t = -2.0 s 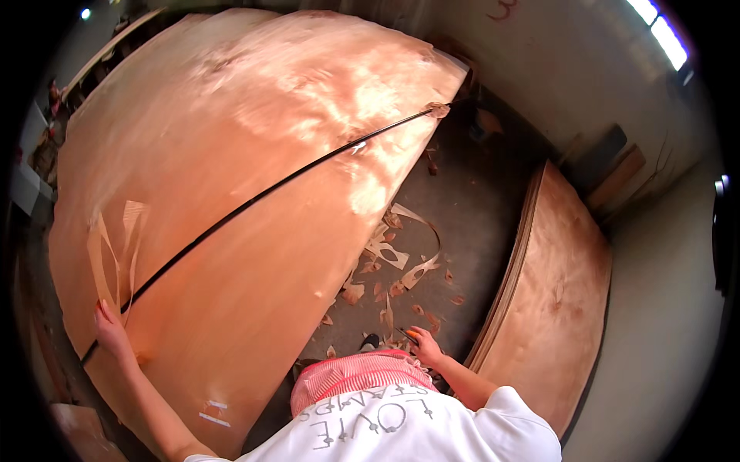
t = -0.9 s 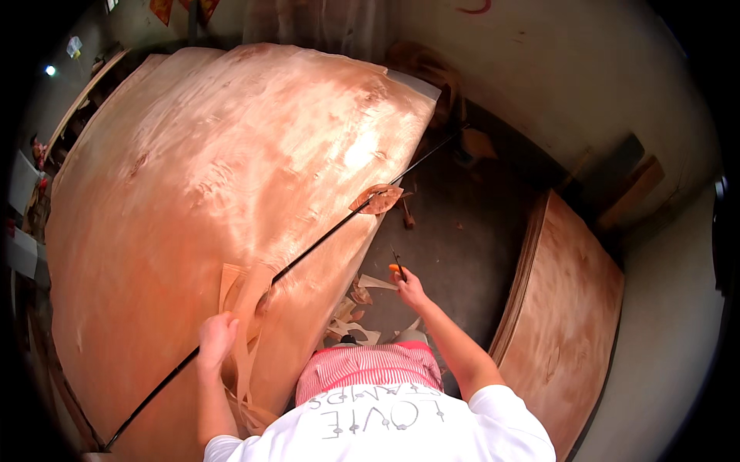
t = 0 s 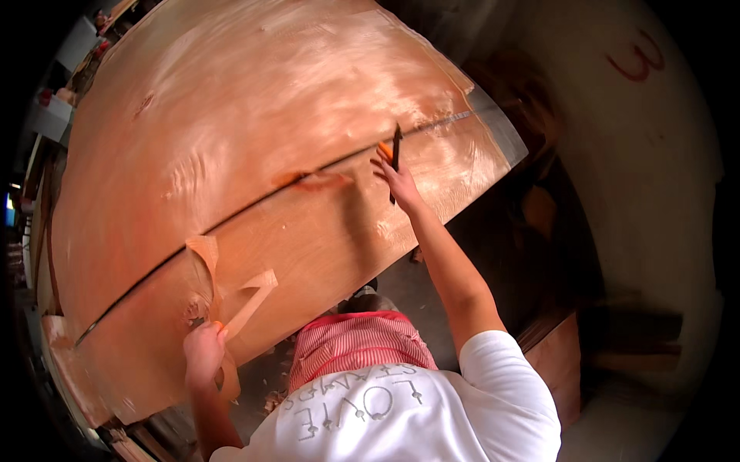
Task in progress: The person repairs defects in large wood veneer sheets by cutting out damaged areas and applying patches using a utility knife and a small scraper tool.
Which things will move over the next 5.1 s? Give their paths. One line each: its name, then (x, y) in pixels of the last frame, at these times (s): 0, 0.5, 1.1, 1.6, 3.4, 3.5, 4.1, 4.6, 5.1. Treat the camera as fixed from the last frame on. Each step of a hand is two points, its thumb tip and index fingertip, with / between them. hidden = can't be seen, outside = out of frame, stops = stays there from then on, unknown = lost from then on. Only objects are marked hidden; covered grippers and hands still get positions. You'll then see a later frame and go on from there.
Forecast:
dark utility knife: (395, 156) (427, 197) (468, 164) (473, 171) (474, 158) (474, 159) (475, 148) (462, 134) (455, 143)
veneer offcut with leaf-shaped holes: (222, 306) (229, 279) (311, 115) (351, 141) (382, 73) (386, 76) (389, 122) (381, 118) (378, 123)
long thin black rod with veneer tab: (264, 198) (319, 140) stops
left hand: (224, 334)/(218, 335) (196, 279)/(195, 285) (326, 138)/(325, 127) (424, 197)/(411, 172) (361, 93)/(360, 91) (377, 97)/(376, 94) (434, 161)/(428, 149) (418, 148)/(404, 134) (406, 147)/(394, 131)
right hand: (383, 160)/(381, 146) (436, 208)/(438, 190) (482, 172)/(480, 156) (487, 173)/(480, 154) (481, 162)/(472, 155) (481, 163)/(471, 155) (475, 151)/(469, 148) (461, 142)/(457, 144) (465, 149)/(459, 151)

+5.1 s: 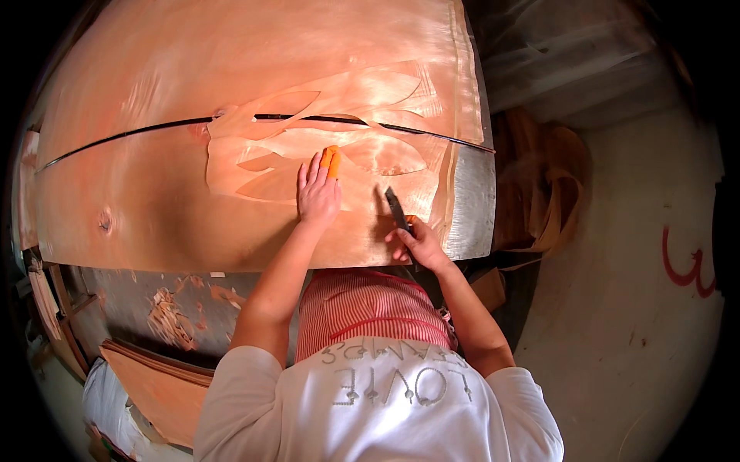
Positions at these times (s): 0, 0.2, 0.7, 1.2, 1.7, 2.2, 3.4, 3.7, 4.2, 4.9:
dark utility knife: (398, 214) (378, 204) (362, 194) (352, 195) (397, 213) (424, 197) (398, 181) (422, 211) (434, 232) (440, 191)
left hand: (338, 183)/(335, 157) (338, 183)/(337, 157) (335, 181)/(335, 160) (340, 182)/(340, 162) (348, 188)/(341, 161) (351, 188)/(341, 161) (354, 191)/(360, 169) stops
right hand: (400, 230)/(396, 225) (386, 224)/(387, 210) (372, 216)/(371, 189) (364, 223)/(358, 199) (424, 227)/(418, 220) (451, 203)/(435, 197) (422, 196)/(416, 186) (437, 241)/(433, 223) (436, 245)/(441, 229) (432, 191)/(426, 193)

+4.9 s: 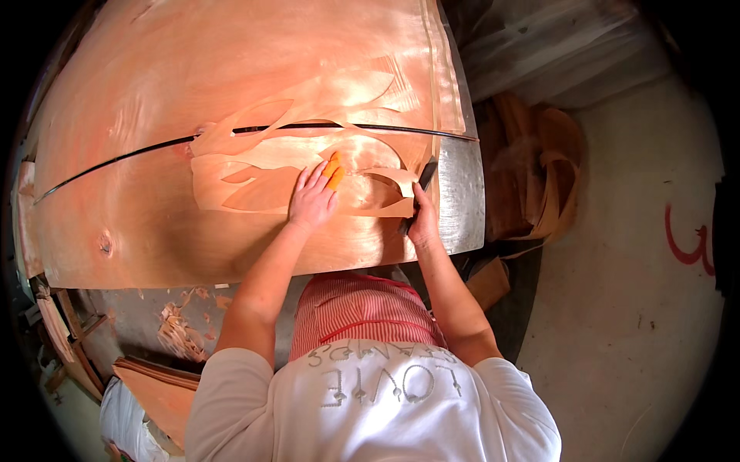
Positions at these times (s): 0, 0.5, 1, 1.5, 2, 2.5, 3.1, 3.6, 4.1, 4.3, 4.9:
dark utility knife: (423, 185) (407, 184) (404, 196) (399, 179) (392, 188) (399, 188) (330, 272) (178, 289) (132, 299) (105, 288) (53, 332)
veneer offcut with leaf-shaped holes: (303, 148) (305, 139) (195, 225) (209, 267) (211, 233) (215, 268) (215, 268) (215, 268) hidden hidden hidden
leaf-shaped veneer patch: (382, 192) (358, 188) (359, 188) (359, 184) (358, 175) (367, 171) (366, 192) stops
left hand: (335, 194)/(336, 176) (298, 164)/(292, 158) (176, 283)/(173, 277) (216, 328)/(212, 329) (164, 268)/(153, 268) (180, 339)/(177, 340) (60, 335)/(65, 325) unknown
right hand: (414, 186)/(409, 188) (406, 187)/(392, 184) (404, 187)/(392, 184) (382, 182)/(378, 181) (388, 180)/(384, 177) (395, 174)/(389, 170) (324, 252)/(311, 253) (166, 283)/(169, 276) (124, 299)/(129, 295) (104, 298)/(107, 290) (53, 338)/(58, 340)

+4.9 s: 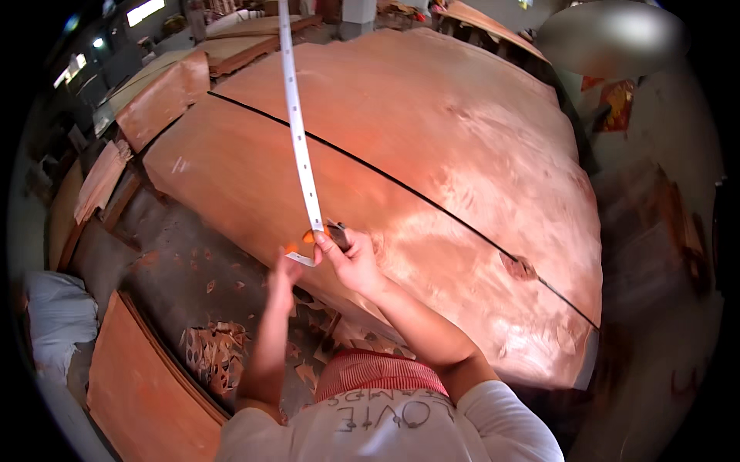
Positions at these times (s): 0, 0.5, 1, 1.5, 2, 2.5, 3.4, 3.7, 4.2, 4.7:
dark utility knife: (338, 236) (402, 264) (489, 349) (544, 383) (575, 399) (576, 363) (570, 361) (572, 359) (577, 368) (562, 347)
white paper tape strip: (302, 156) (396, 257) (484, 343) (539, 376) (569, 389) (572, 355) (564, 354) (567, 355) (570, 369) (557, 339)
left hand: (280, 250)/(292, 245) (301, 182)/(324, 164) (483, 343)/(486, 341) (541, 358)/(542, 350) (557, 366)/(565, 350) (551, 368)/(561, 350) (557, 370)/(564, 352) (559, 368)/(567, 355) (555, 367)/(560, 359) (544, 352)/(550, 336)
right hand: (314, 236)/(309, 247) (396, 262)/(389, 262) (486, 354)/(494, 330) (539, 386)/(536, 388) (570, 395)/(566, 399) (572, 361)/(569, 364) (565, 359)/(563, 363) (567, 358)/(564, 362) (573, 373)/(570, 377) (558, 344)/(555, 349)

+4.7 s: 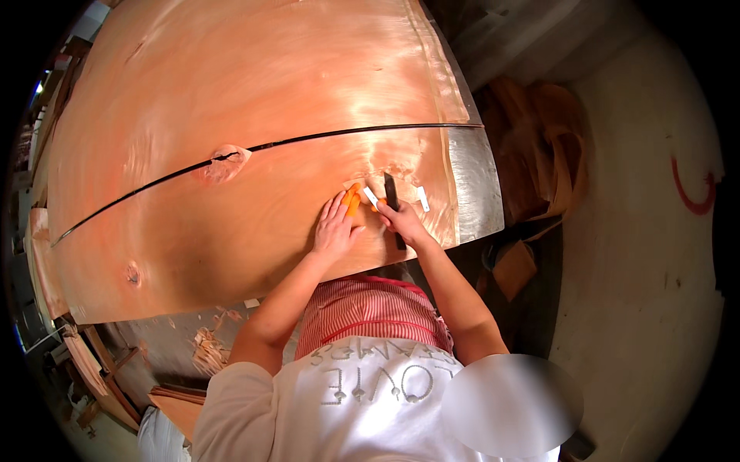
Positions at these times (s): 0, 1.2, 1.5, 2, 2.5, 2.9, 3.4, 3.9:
dark utility knife: (393, 202) (402, 180) (435, 167) (435, 215) (412, 213) (408, 216) (403, 214) (444, 219)
white paper tape strip: (371, 196) (386, 174) (422, 174) (417, 214) (394, 211) (388, 209) (392, 211) (426, 212)
left hand: (360, 227)/(353, 201) (377, 198)/(376, 186) (378, 200)/(377, 183) (375, 235)/(378, 204) (378, 234)/(380, 202) (379, 234)/(380, 202) (373, 245)/(378, 219) (383, 243)/(388, 218)
right hand: (378, 204)/(378, 212) (389, 183)/(392, 193) (427, 180)/(430, 188) (421, 217)/(419, 224) (399, 217)/(396, 224) (395, 219)/(392, 226) (389, 222)/(388, 229) (429, 221)/(425, 225)

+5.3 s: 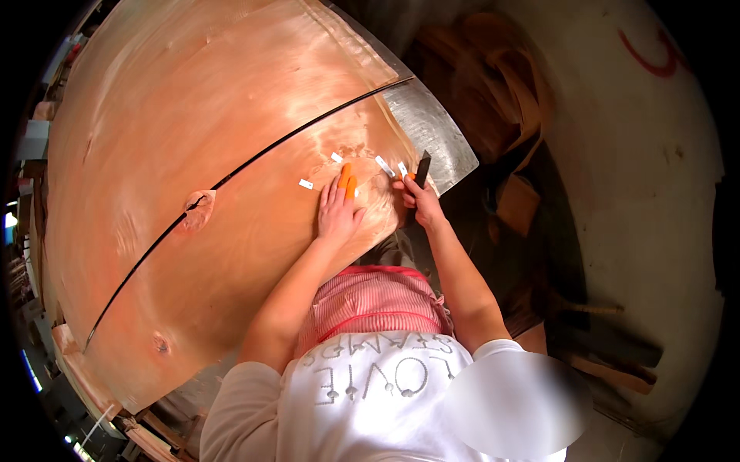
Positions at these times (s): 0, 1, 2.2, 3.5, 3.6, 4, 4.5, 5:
dark utility knife: (422, 172) (454, 312) (334, 330) hidden hidden (195, 323) (219, 338) (314, 386)
veneer offcut with leaf-shaped holes: hidden hidden (272, 335) (281, 292) (283, 290) (274, 343) (249, 401) (286, 387)
left hand: (362, 211)/(351, 179) (319, 331)/(301, 322) (334, 363)/(328, 361) (276, 303)/(275, 307) (275, 305)/(281, 304) (279, 352)/(278, 351) (257, 415)/(253, 415) (310, 411)/(299, 415)
right hand: (407, 178)/(401, 181) (453, 331)/(461, 331) (337, 323)/(321, 326) (203, 325)/(191, 317) (203, 325)/(191, 317) (204, 327)/(195, 317) (219, 335)/(208, 336) (312, 399)/(296, 385)

